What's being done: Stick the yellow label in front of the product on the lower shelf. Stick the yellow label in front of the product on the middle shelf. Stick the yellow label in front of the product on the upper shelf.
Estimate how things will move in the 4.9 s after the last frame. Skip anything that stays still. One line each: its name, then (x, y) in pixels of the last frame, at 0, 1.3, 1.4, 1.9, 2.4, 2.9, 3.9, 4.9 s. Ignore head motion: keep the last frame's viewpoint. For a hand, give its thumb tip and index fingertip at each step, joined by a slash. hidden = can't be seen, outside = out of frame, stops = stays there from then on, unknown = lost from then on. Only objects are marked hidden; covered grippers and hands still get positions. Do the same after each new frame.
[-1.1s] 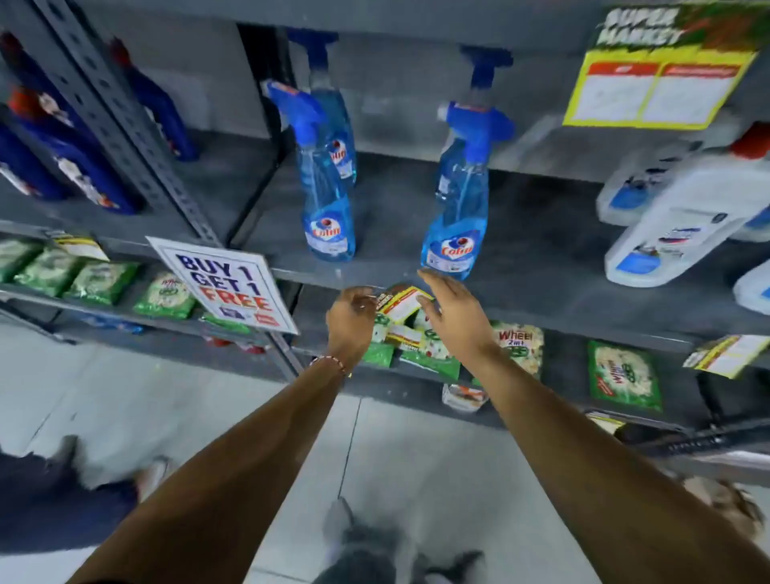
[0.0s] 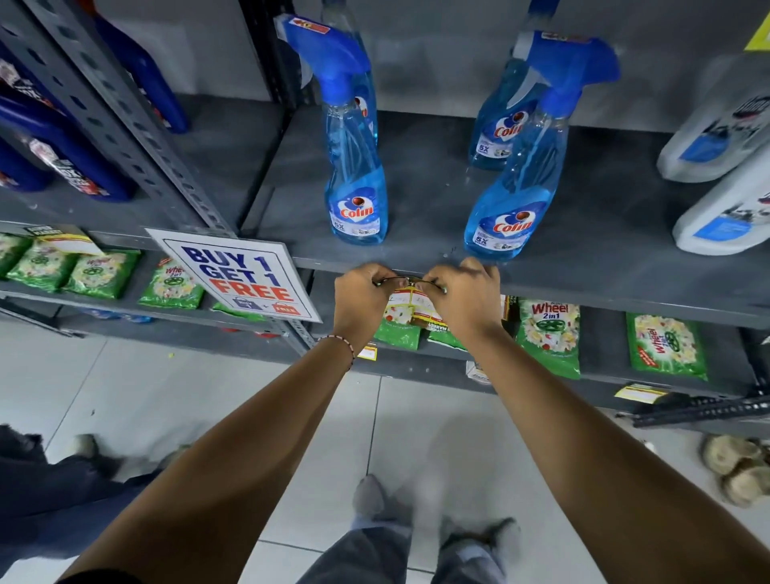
yellow supermarket price label: (760, 34) (760, 34) (760, 34) hidden hidden hidden outside (719, 30)
left hand: (402, 282)/(397, 282) (658, 342)/(669, 339) (701, 353)/(701, 348) outside outside outside (727, 31)/outside outside
right hand: (426, 287)/(431, 283) (744, 325)/(728, 312) outside outside outside outside outside outside

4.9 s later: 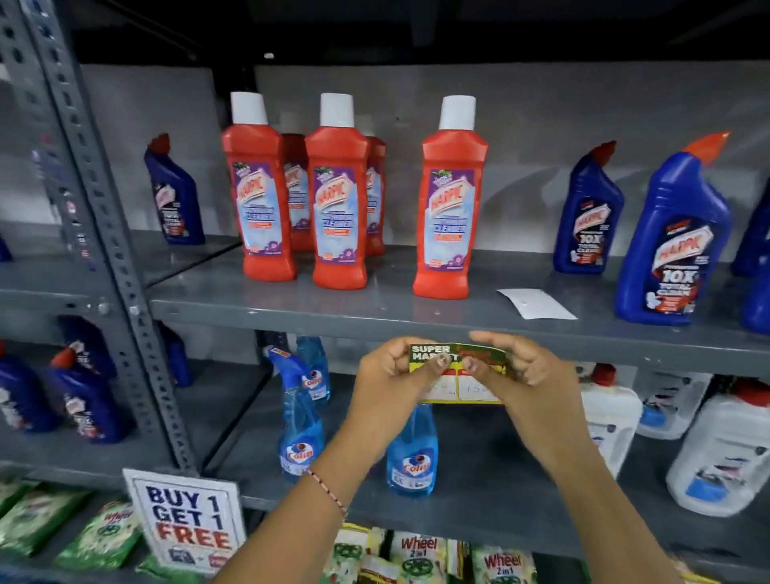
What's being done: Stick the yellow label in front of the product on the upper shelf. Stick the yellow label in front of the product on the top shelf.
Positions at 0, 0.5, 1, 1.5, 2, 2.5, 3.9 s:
yellow supermarket price label: (457, 372) (327, 351) (327, 344) (327, 342) (310, 346) stops
yellow supermarket price label: (537, 303) (537, 303) (537, 303) (537, 303) (531, 302) (603, 350) (757, 382)
left hand: (442, 360)/(442, 351) (302, 330)/(305, 336) (305, 321)/(301, 338) (296, 322)/(261, 333) (469, 297)/(486, 285) (570, 354)/(583, 337) (738, 357)/(736, 367)
right hand: (468, 365)/(469, 338) (327, 334)/(322, 330) (330, 325)/(329, 322) (366, 323)/(358, 313) (518, 312)/(530, 298) (635, 342)/(628, 363) outside

